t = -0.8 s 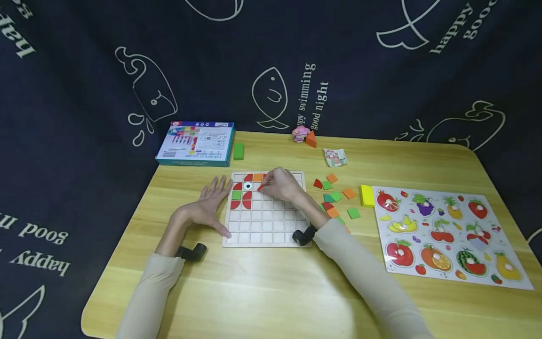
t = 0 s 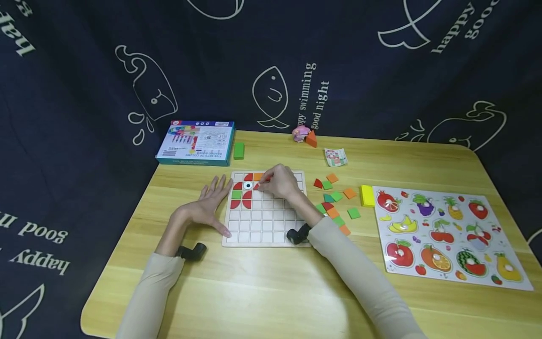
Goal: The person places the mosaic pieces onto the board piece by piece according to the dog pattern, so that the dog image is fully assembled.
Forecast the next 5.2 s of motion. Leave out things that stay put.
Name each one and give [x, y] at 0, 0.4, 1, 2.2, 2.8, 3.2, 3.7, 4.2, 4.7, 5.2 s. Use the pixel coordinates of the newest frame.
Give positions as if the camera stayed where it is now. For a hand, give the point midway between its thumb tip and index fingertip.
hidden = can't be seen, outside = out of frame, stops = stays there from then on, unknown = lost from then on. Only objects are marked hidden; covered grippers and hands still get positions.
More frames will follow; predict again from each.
red quarter-circle tile: [318, 184] [318, 184] [318, 184] [316, 183] [278, 189] [266, 193] stops
right hand: [262, 187] [262, 187] [334, 193] [318, 184] [281, 191] [270, 196] [272, 196] [338, 198] [339, 177] [333, 180]

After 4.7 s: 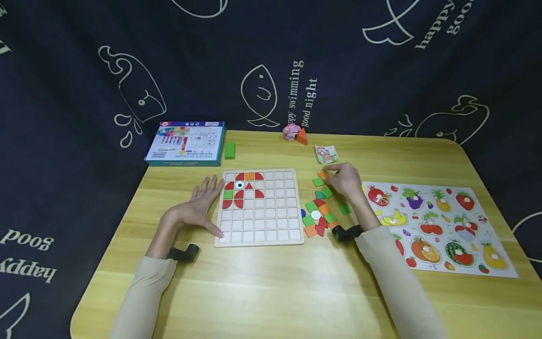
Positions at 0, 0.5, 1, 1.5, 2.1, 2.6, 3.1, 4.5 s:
orange square tile: [323, 175] [319, 174] [255, 203] [249, 203] stops
teal quarter-circle tile: [320, 195] [320, 195] [320, 195] [320, 195] [320, 195] [320, 195] [316, 191] [310, 186]
right hand: [329, 174] [323, 177] [261, 204] [254, 203] [311, 192] [332, 212] [323, 201] [324, 195]

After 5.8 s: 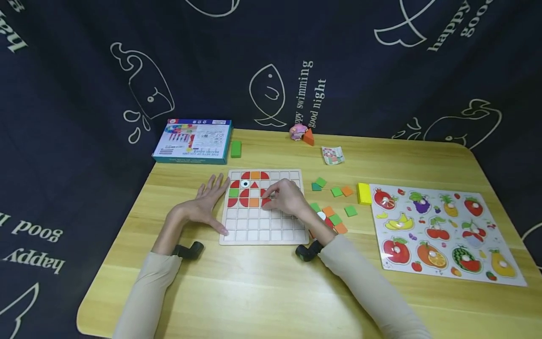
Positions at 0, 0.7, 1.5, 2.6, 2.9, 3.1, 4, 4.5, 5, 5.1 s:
round white eye tile: [321, 216] [321, 216] [321, 216] [318, 208] [320, 206] [321, 206] [320, 204] [266, 184] stops
right hand: [267, 204] [280, 195] [325, 216] [323, 211] [325, 204] [324, 207] [323, 205] [271, 185] stops

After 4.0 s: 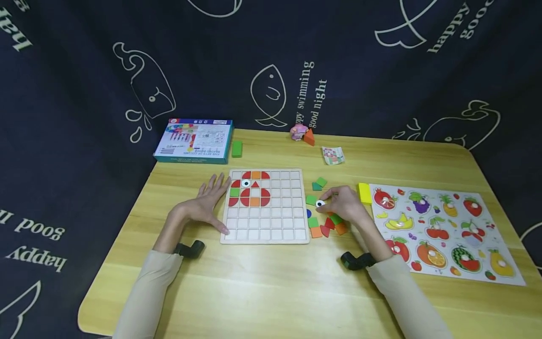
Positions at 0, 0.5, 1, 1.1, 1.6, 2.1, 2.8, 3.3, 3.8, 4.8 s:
round white eye tile: [320, 203] [267, 184] stops
red quarter-circle tile: [329, 223] [329, 223] [329, 223] [329, 223] [329, 223] [329, 223] [329, 223] [329, 216] [326, 209] [285, 187]
right hand: [323, 204] [272, 185] [269, 184] [269, 184] [269, 184] [295, 177] [338, 213] [331, 216] [329, 212] [287, 188]

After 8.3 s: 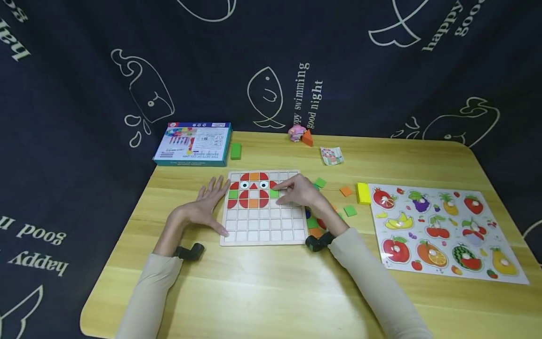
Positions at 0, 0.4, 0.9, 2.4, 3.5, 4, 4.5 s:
red quarter-circle tile: [322, 224] [322, 224] [322, 221] [276, 201] stops
green square tile: [320, 183] [320, 183] [320, 183] [320, 183] [317, 184] [293, 196] [255, 211]
right hand: [281, 195] [322, 203] [327, 224] [295, 200] [321, 184] [295, 197] [257, 213]

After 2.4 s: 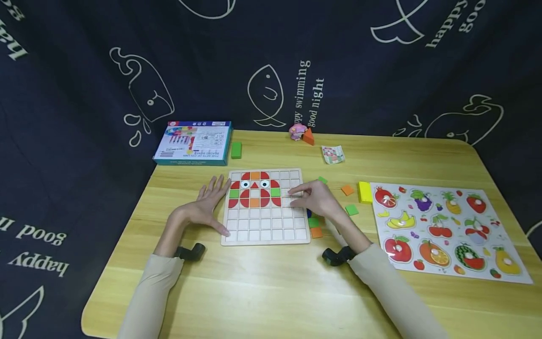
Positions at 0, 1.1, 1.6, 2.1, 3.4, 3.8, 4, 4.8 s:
green square tile: [322, 180] [318, 183] [294, 196] [256, 210] stops
green square tile: [311, 200] [311, 200] [311, 200] [311, 200] [311, 200] [313, 200] [312, 194] [255, 224]
right hand: [296, 200] [322, 183] [295, 196] [258, 213] [320, 200] [318, 201] [314, 198] [259, 226]

